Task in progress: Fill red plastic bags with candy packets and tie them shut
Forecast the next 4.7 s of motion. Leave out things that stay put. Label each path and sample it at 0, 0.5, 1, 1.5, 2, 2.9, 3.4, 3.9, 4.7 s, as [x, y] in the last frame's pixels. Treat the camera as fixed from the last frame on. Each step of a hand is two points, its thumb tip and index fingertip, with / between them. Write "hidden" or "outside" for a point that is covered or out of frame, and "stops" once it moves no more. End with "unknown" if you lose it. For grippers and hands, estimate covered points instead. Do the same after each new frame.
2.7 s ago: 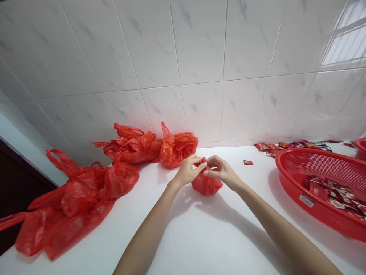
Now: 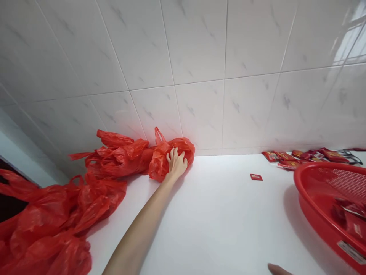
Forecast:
red plastic bag with loop handles: [170, 158] [167, 159] [148, 158] [150, 148] [168, 157] [221, 221] [214, 205] [203, 204] [216, 207]
left hand: [184, 158]/[187, 154] [175, 152]/[179, 147] [134, 138]/[132, 135] [113, 137]/[105, 135] [143, 139]/[146, 138] [219, 193]/[217, 187] [202, 190]/[199, 177] [175, 182]/[176, 168] [185, 183]/[186, 185]

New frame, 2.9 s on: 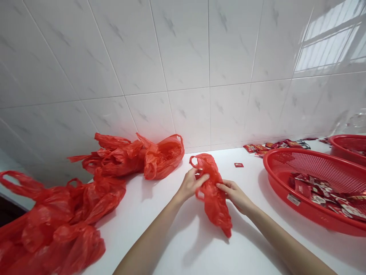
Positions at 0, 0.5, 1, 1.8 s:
red plastic bag with loop handles: [213, 192] [207, 185] [199, 183] [208, 184]
left hand: [210, 174]/[208, 171] [197, 175]/[194, 166] [175, 170]/[175, 160] [183, 172]/[184, 175]
right hand: [215, 182]/[213, 190] [217, 188]/[216, 177] [228, 174]/[229, 168] [221, 175]/[215, 178]

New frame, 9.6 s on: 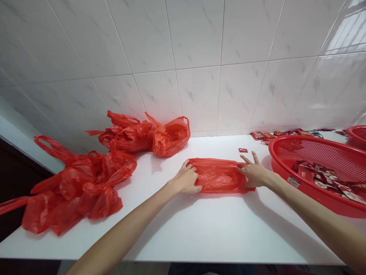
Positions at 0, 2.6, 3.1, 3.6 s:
red plastic bag with loop handles: [220, 176] [211, 174] stops
handful of red candy packets: hidden hidden [297, 162] [260, 147]
left hand: [200, 185]/[194, 186] [210, 209]/[210, 211] [208, 204]/[211, 209] [210, 203]/[212, 208]

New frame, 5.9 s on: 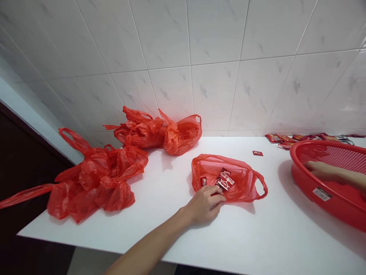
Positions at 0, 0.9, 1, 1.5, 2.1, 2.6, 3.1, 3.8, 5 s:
red plastic bag with loop handles: [225, 179] [225, 179] [225, 179] [225, 179] [225, 177] [225, 176] [227, 171] stops
pink candy packet with heart label: hidden hidden hidden hidden hidden hidden [217, 172] [228, 180] [228, 177]
left hand: [221, 203]/[227, 204] [220, 203]/[226, 206] [220, 203]/[226, 206] [220, 203]/[226, 207] [215, 192]/[222, 192] [213, 175]/[210, 175] [217, 172]/[215, 168] [228, 181]/[229, 183] [226, 176]/[224, 181]

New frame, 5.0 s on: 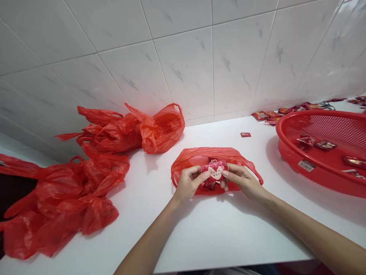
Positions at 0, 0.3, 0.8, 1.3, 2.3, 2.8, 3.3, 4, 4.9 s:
pink candy packet with heart label: [215, 171] [215, 171] [221, 162] [218, 163] hidden hidden hidden hidden hidden
dark red candy packet with round white label: hidden hidden hidden hidden [216, 171] [216, 170] [215, 169] [202, 163] [202, 163]
left hand: [212, 171]/[212, 176] [210, 169]/[211, 176] [210, 178]/[210, 175] [208, 181]/[209, 168] [212, 170]/[214, 167] [214, 176]/[210, 166] [199, 169]/[202, 162] [196, 173]/[203, 167] [213, 180]/[217, 174]
right hand: [222, 171]/[218, 179] [223, 171]/[218, 179] [227, 161]/[229, 171] [222, 170]/[222, 150] [220, 171]/[218, 170] [219, 173]/[217, 159] [220, 171]/[218, 159] [215, 177]/[212, 170] [215, 180]/[212, 174]

